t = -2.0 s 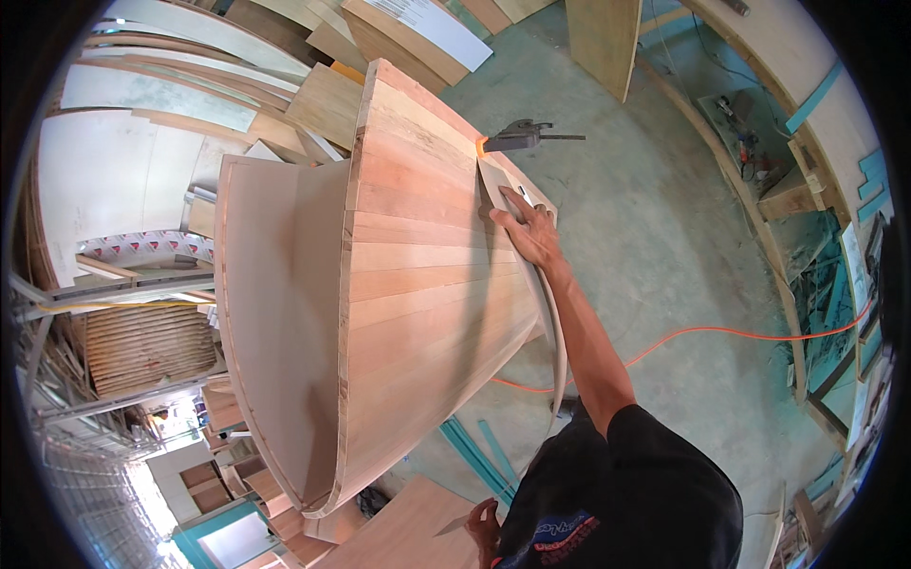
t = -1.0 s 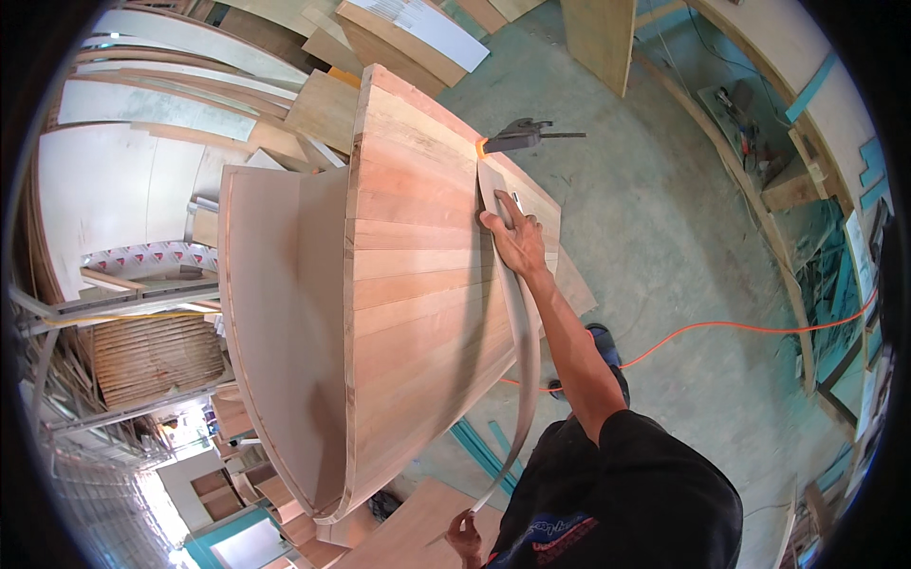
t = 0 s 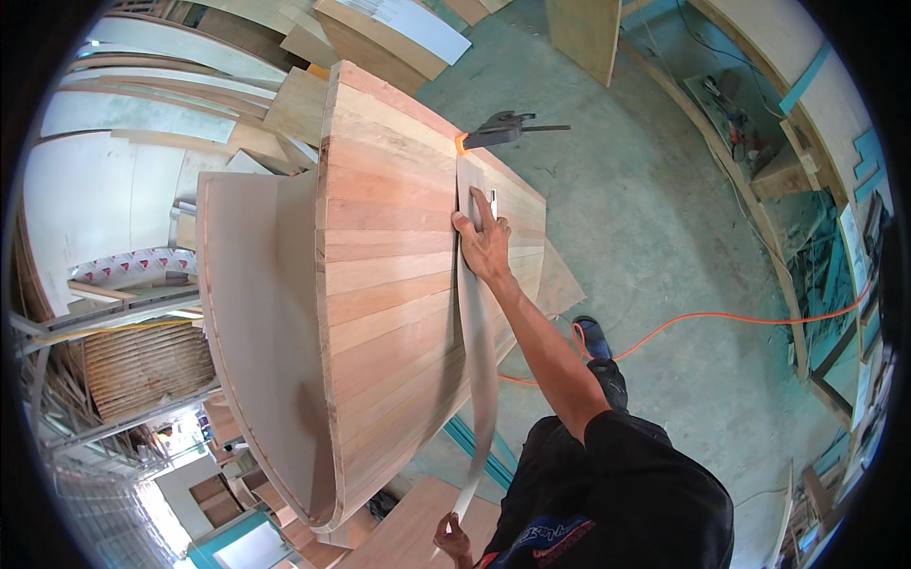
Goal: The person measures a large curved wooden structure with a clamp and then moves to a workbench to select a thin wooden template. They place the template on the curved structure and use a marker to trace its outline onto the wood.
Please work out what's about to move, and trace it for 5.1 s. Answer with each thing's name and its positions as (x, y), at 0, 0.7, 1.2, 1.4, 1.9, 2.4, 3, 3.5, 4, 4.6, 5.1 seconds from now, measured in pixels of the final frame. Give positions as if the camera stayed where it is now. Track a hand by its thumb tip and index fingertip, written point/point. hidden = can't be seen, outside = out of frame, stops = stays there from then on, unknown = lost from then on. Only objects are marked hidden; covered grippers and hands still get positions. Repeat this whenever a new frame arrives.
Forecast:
thin wooden template strip: (478, 341) (486, 336) (456, 332) (461, 333) (459, 346) (435, 418) (380, 380) (380, 378) (386, 380) (387, 375) (382, 361)
blue and white pen: (494, 203) (497, 203) (485, 194) (483, 274) (475, 256) (500, 271) (496, 258) (492, 247) (486, 237) (497, 227) (500, 224)
left hand: (453, 516)/(452, 515) (432, 505)/(430, 503) (422, 497)/(422, 495) (420, 496)/(420, 493) (414, 483)/(412, 481) (395, 467)/(387, 470) (386, 456)/(379, 447) (386, 462)/(383, 456) (385, 461)/(388, 455) (387, 461)/(380, 469) (408, 452)/(384, 466)
right hand: (454, 218)/(477, 191) (459, 211)/(478, 189) (475, 215)/(482, 191) (488, 269)/(475, 238) (470, 281)/(470, 247) (474, 272)/(469, 237) (464, 250)/(451, 224) (468, 261)/(450, 219) (466, 241)/(453, 220) (468, 234)/(448, 200) (465, 232)/(448, 193)

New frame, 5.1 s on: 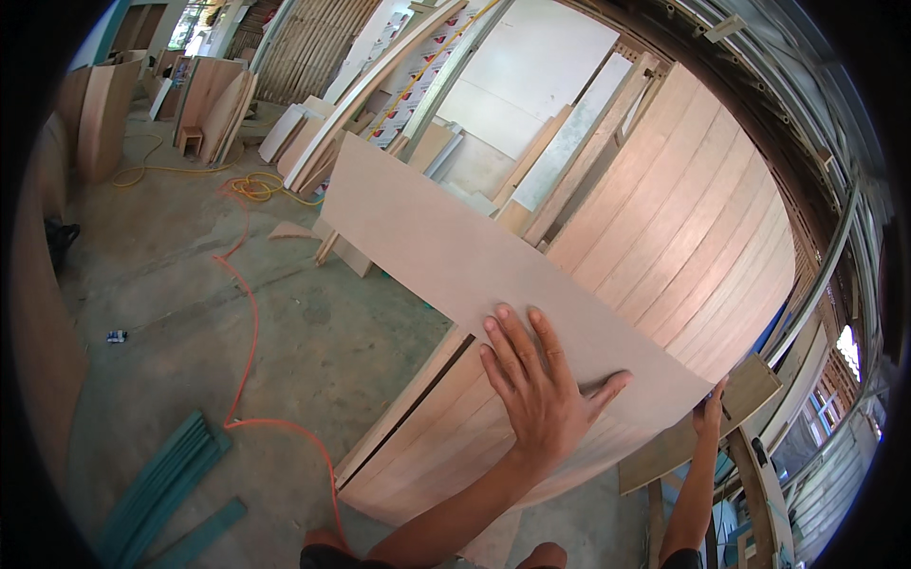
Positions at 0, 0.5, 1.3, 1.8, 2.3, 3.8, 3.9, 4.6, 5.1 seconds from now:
thin wooden template strip: (591, 339) (611, 374) (648, 379) (635, 368) (572, 322) (613, 347) (614, 344) (618, 357) (618, 377)
blue and white pen: (702, 408) (710, 416) (732, 435) (697, 386) (668, 373) (688, 375) (691, 377) (695, 387) (710, 400)
left hand: (618, 369)/(534, 309) (624, 381)/(575, 329) (651, 390)/(597, 335) (657, 383)/(607, 334) (620, 373)/(601, 332) (633, 367)/(591, 317) (633, 368)/(591, 316) (619, 367)/(575, 313) (613, 361)/(558, 311)
right hand: (726, 378)/(706, 373) (720, 380)/(701, 375) (743, 420)/(729, 393) (679, 405)/(674, 383) (657, 401)/(662, 343) (678, 369)/(678, 354) (681, 371)/(681, 355) (684, 374)/(679, 367) (701, 387)/(696, 377)

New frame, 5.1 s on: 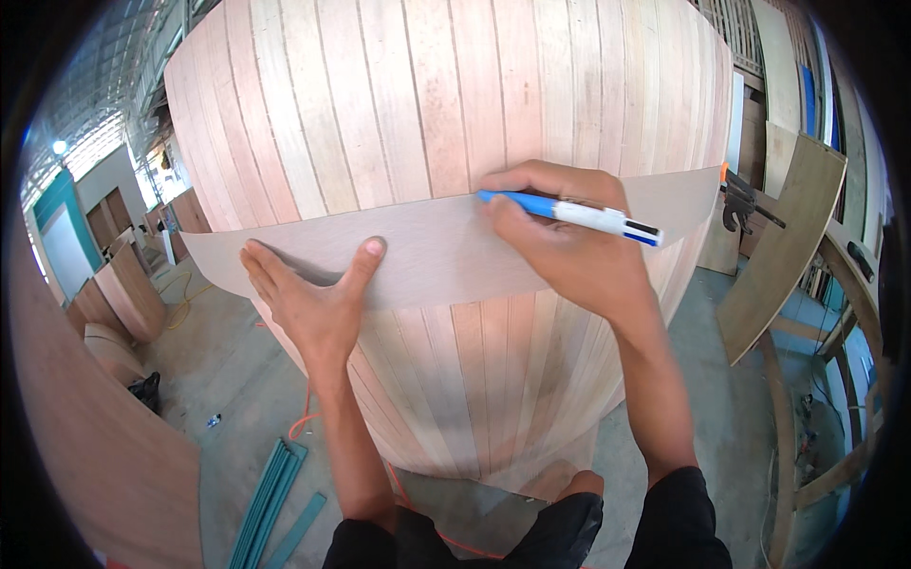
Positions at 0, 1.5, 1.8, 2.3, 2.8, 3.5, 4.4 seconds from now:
thin wooden template strip: (434, 253) (527, 231) (523, 238) (518, 236) (499, 234) (379, 253) (423, 487)
blue and white pen: (572, 213) (745, 179) (743, 184) (737, 192) (700, 285) (657, 288) (582, 427)
left hand: (373, 246)/(251, 253) (298, 257)/(234, 248) (297, 258)/(235, 250) (318, 252)/(241, 249) (333, 246)/(245, 243) (224, 299)/(232, 292) (285, 502)/(302, 496)
right hand: (499, 206)/(495, 194) (726, 163)/(718, 167) (725, 166)/(719, 169) (716, 172)/(709, 174) (684, 264)/(668, 260) (656, 252)/(646, 262) (572, 422)/(569, 437)

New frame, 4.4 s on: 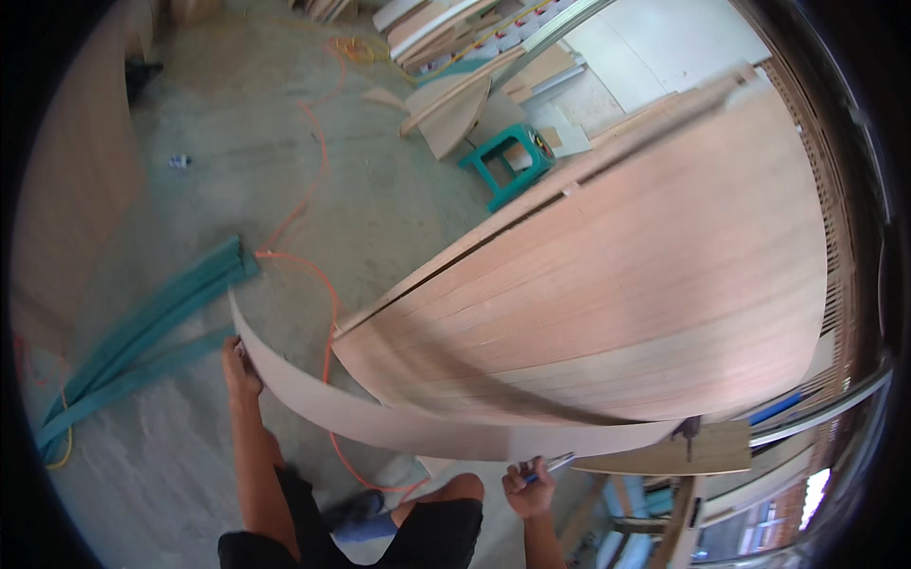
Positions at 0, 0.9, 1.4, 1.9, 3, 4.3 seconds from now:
thin wooden template strip: (420, 431) (112, 350) (311, 50) (511, 100) (648, 201) (632, 222)
blue and white pen: (548, 468) (376, 460) (407, 57) (559, 55) (619, 171) (620, 164)
left hand: (235, 334)/(251, 334) (53, 165)/(64, 179) outside/(240, 12) (330, 75)/(305, 86) (635, 155)/(630, 161) (643, 279)/(638, 286)
right hand: (544, 461)/(536, 467) (362, 440)/(363, 450) (398, 40)/(386, 44) (549, 36)/(540, 41) (622, 171)/(622, 183) (624, 167)/(628, 177)

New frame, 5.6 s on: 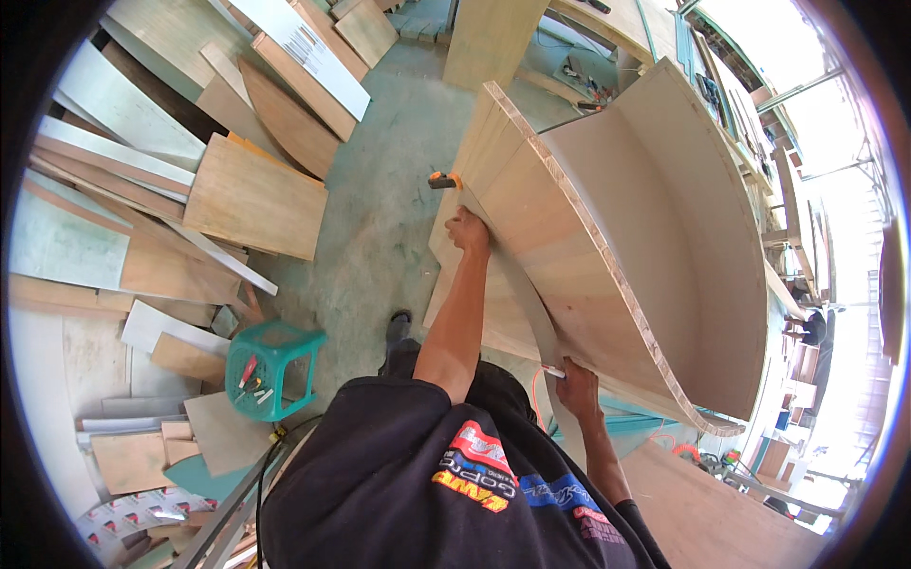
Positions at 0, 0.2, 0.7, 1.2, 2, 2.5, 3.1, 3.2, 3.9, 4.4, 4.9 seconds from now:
thin wooden template strip: (532, 306) (536, 310) (547, 311) (555, 301) (553, 301) (556, 309) (542, 302) (542, 300) (546, 303) (546, 311) (542, 315)
blue and white pen: (555, 373) (558, 369) (580, 372) (601, 381) (594, 372) (600, 376) (596, 377) (597, 378) (599, 379) (595, 380) (588, 376)
left hand: (459, 203)/(457, 217) (474, 200)/(460, 208) (495, 202)/(474, 214) (500, 197)/(478, 213) (497, 194)/(481, 212) (499, 193)/(480, 214) (473, 197)/(478, 216) (475, 198)/(479, 217) (474, 199)/(484, 217) (475, 198)/(471, 217) (492, 198)/(472, 206)
right hand: (562, 375)/(564, 364) (566, 372)/(567, 362) (582, 375)/(581, 364) (593, 378)/(593, 371) (584, 367)/(590, 369) (589, 370)/(592, 369) (585, 371)/(589, 373) stops

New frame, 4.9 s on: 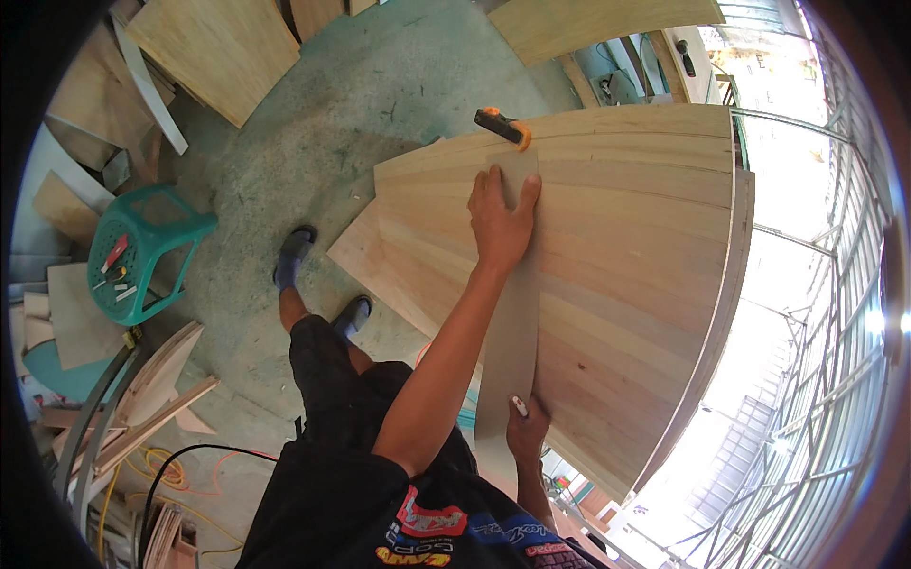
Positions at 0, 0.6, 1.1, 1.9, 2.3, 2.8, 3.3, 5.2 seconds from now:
thin wooden template strip: (511, 334) (507, 331) (510, 340) (493, 351) (504, 352) (519, 396) (513, 389) (559, 333)
blue and white pen: (520, 407) (517, 404) (516, 407) (506, 446) (524, 442) (534, 427) (523, 456) (546, 432)
left hand: (536, 180)/(492, 168) (537, 174)/(495, 160) (516, 225)/(477, 204) (528, 271)/(489, 238) (523, 263)/(488, 228) (535, 383)/(506, 343) (522, 383)/(500, 347) (537, 418)/(553, 421)
right hand: (513, 400)/(518, 404) (510, 396)/(512, 396) (513, 398)/(519, 404) (497, 442)/(507, 437) (519, 442)/(526, 438) (533, 431)/(540, 426) (525, 450)/(530, 447) (575, 440)/(566, 432)

